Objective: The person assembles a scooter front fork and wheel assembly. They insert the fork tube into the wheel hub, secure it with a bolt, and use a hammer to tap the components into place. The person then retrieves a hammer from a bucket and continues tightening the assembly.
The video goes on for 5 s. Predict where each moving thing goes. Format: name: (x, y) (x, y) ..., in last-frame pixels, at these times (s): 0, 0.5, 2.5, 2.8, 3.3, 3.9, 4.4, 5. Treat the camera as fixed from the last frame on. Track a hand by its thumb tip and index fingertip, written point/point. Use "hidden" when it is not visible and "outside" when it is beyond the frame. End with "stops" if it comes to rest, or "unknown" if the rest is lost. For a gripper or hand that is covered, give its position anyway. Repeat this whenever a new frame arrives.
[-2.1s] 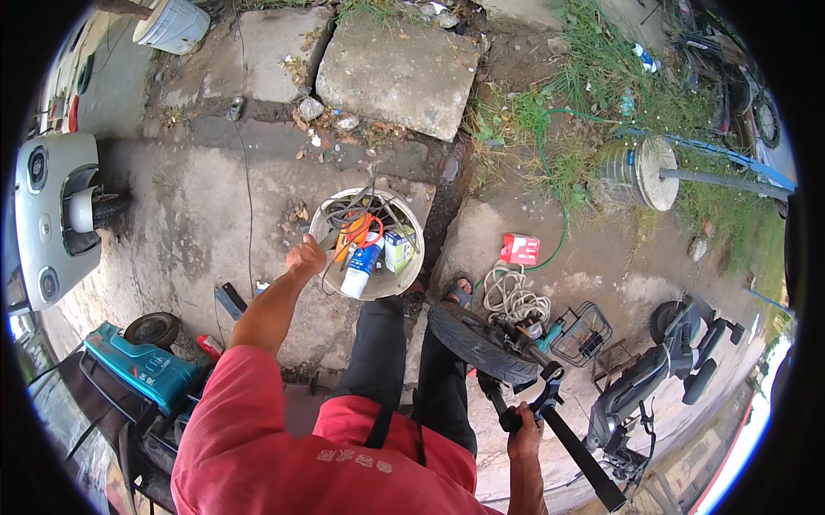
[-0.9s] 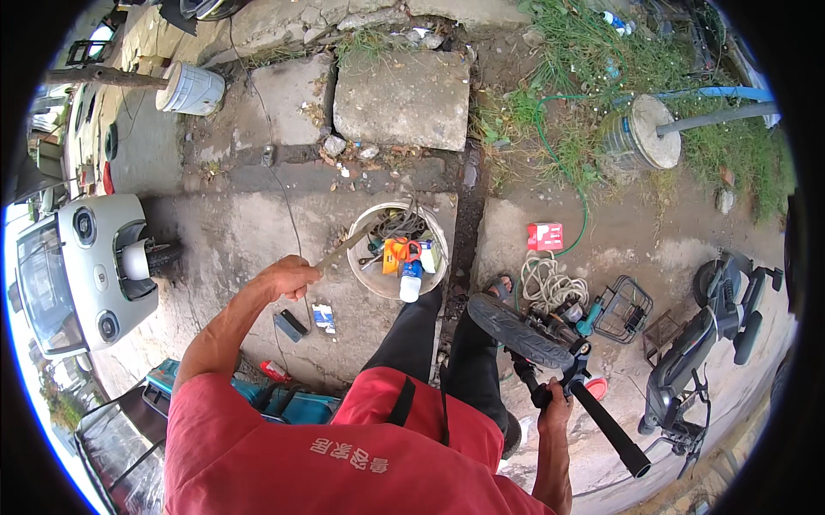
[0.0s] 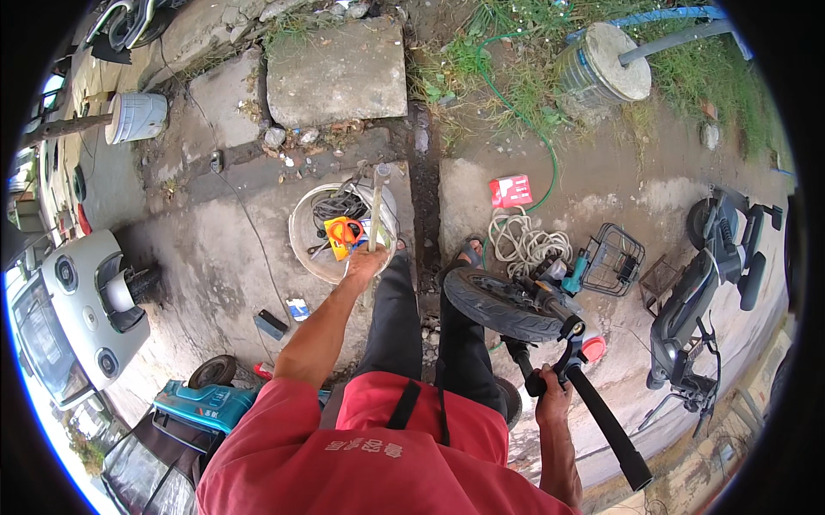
black scooter fork and wheel assembly: (539, 340) (545, 353) (524, 446) (532, 442) (542, 462) (545, 465) (546, 482) (549, 473)
claw hammer with wooden handle: (376, 216) (436, 181) (320, 288) (406, 280) (546, 282) (694, 396) (688, 439) (667, 430)
white bucket of tools: (342, 232) (344, 228) (374, 268) (425, 264) (518, 279) (635, 375) (648, 415) (643, 415)
left hand: (387, 250)/(385, 251) (409, 201)/(401, 195) (338, 284)/(332, 288) (397, 292)/(389, 297) (520, 306)/(517, 307) (673, 419)/(669, 422) (673, 449)/(673, 448) (653, 442)/(652, 442)
right hand: (546, 369)/(545, 374) (549, 383)/(547, 389) (519, 450)/(515, 453) (528, 446)/(523, 447) (540, 471)/(536, 471) (542, 468)/(540, 469) (544, 485)/(542, 487) (546, 479)/(544, 481)

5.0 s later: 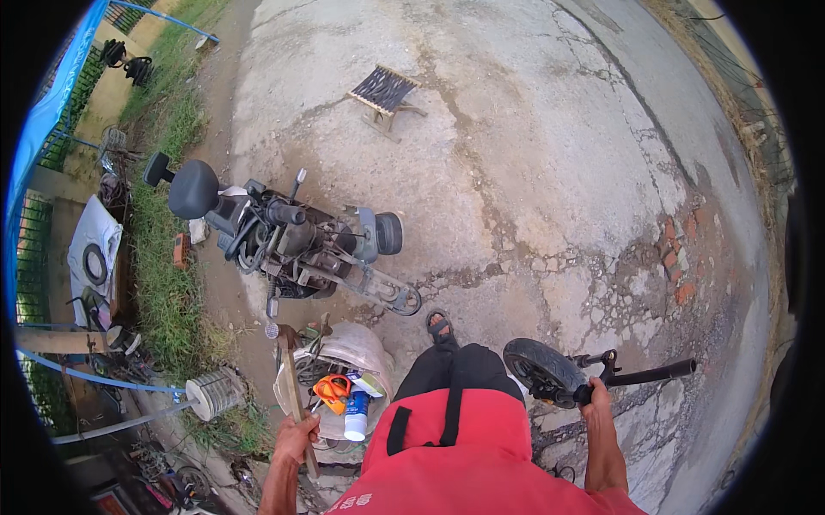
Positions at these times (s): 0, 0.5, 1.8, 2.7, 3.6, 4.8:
black scooter fork and wheel assembly: (577, 376) (585, 262) (490, 268) (468, 350) (475, 356) (495, 356)
claw hammer with wooden handle: (294, 393) (319, 426) (563, 428) (559, 445) (493, 387) (505, 399)
white bucket of tools: (338, 386) (375, 393) (550, 394) (550, 407) stops
wooden folding stool with woven seat: (384, 97) (384, 97) (384, 97) (384, 97) (384, 97) (392, 120)
left hand: (317, 415)/(315, 421) (357, 444)/(359, 450) (564, 416)/(569, 415) (558, 428)/(559, 426) (488, 375)/(479, 383) (503, 387)/(505, 386)
right hand: (592, 377)/(593, 382) (594, 266)/(596, 268) (498, 257)/(496, 252) (477, 346)/(469, 340) (493, 324)/(476, 330) (412, 133)/(415, 136)

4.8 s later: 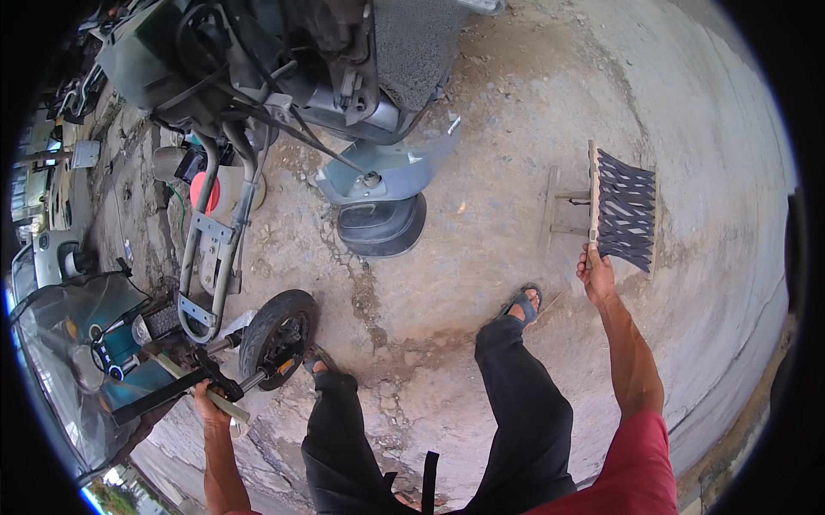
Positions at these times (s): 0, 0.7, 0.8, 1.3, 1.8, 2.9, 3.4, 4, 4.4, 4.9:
black scooter fork and wheel assembly: (245, 360) (228, 360) (229, 362) (222, 361) (229, 355) (222, 366) (210, 347) (218, 325) (223, 333) (226, 339)
claw hammer with wooden handle: (191, 382) (191, 378) (195, 381) (208, 375) (212, 367) (213, 377) (210, 375) (200, 376) (219, 399) (210, 402)
wooden folding stool with woven seat: (616, 210) (416, 379) (412, 399) (418, 396) hidden hidden hidden hidden (310, 437) (310, 437)
left hand: (204, 379)/(207, 379) (207, 381)/(202, 364) (209, 382)/(203, 365) (214, 370)/(210, 346) (218, 367)/(212, 342) (223, 379)/(207, 357) (219, 379)/(206, 346) (218, 376)/(215, 359) (235, 402)/(232, 397) (219, 411)/(217, 406)
right hand: (592, 246)/(586, 248) (458, 424)/(469, 420) (457, 431)/(469, 423) (475, 394)/(478, 390) (257, 358)/(266, 343) (236, 371)/(231, 356) (237, 355)/(225, 331) (226, 333)/(224, 317) (226, 336)/(227, 324) (229, 341)/(230, 330)

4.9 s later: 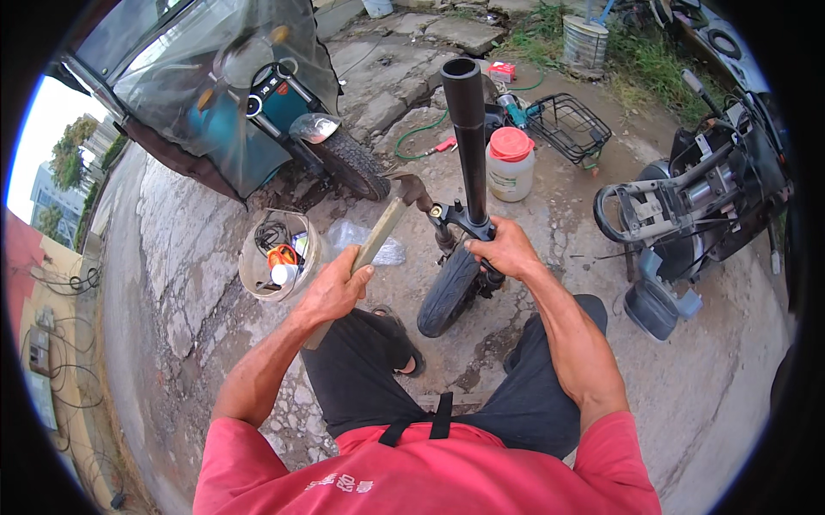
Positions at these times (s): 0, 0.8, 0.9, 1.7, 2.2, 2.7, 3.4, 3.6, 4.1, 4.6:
black scooter fork and wheel assembly: (464, 239) (464, 243) (462, 244) (466, 237) (467, 239) (468, 242) (448, 252) (447, 257) (456, 262) (455, 262)
claw hammer with wooden handle: (369, 251) (365, 232) (365, 240) (360, 245) (325, 200) (362, 249) (393, 301) (393, 299) (388, 291) (400, 306)
left hand: (368, 269)/(361, 262) (367, 260)/(357, 262) (367, 267)/(357, 270) (365, 270)/(359, 270) (334, 235)/(337, 235) (363, 272)/(356, 273) (383, 334)/(377, 326) (383, 336)/(376, 322) (380, 330)/(371, 317) (391, 339)/(386, 320)
right hand: (470, 245)/(476, 240) (473, 251)/(476, 247) (470, 251)/(474, 247) (474, 251)/(476, 245) (475, 247)/(478, 242) (477, 245)/(482, 243) (469, 207)/(453, 231) (471, 207)/(447, 234) (481, 208)/(454, 241) (484, 206)/(454, 239)

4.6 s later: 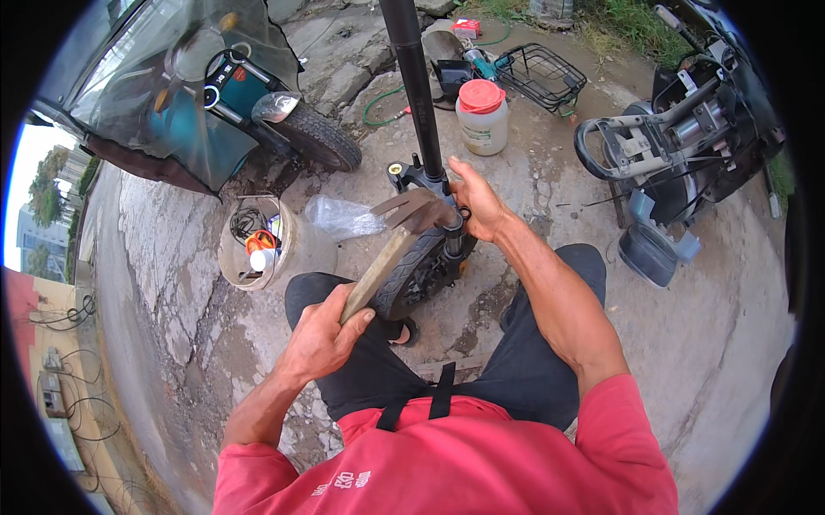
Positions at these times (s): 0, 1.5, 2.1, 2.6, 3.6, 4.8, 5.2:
black scooter fork and wheel assembly: (431, 219) (431, 207) (425, 221) (421, 227) (425, 203) (421, 171) (422, 177)
claw hammer with wooden handle: (375, 273) (392, 270) (400, 283) stops
left hand: (369, 309)/(362, 290) (403, 272)/(403, 279) (393, 194)/(408, 195) (420, 233)/(419, 209) (420, 210)/(420, 184) (382, 149)/(398, 155) (364, 145)/(396, 157)
right hand: (455, 156)/(428, 196) (450, 191)/(448, 199) (446, 202)/(448, 212) (446, 216)/(451, 219) (438, 199)/(451, 195) (447, 197)/(449, 173) (443, 187)/(449, 181)

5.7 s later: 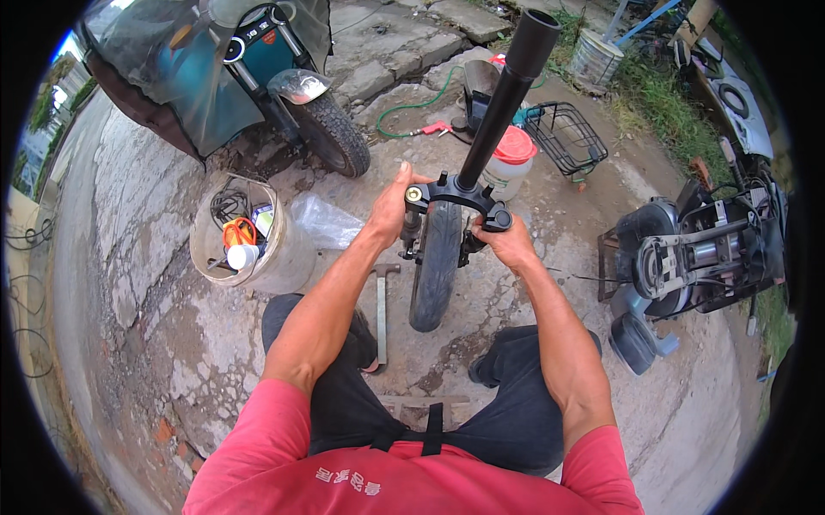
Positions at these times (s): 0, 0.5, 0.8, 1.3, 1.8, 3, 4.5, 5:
left hand: (402, 164)/(432, 187) (406, 164)/(434, 185) (405, 165)/(433, 186) (404, 165)/(431, 185) (405, 166)/(431, 183) (413, 199)/(404, 177) (426, 221)/(414, 188) (425, 218)/(412, 190)
right hand: (473, 232)/(478, 224) (476, 230)/(478, 222) (476, 233)/(477, 223) (475, 234)/(476, 223) (475, 234)/(477, 223) (459, 234)/(463, 224) (476, 217)/(476, 222) (485, 208)/(484, 212)

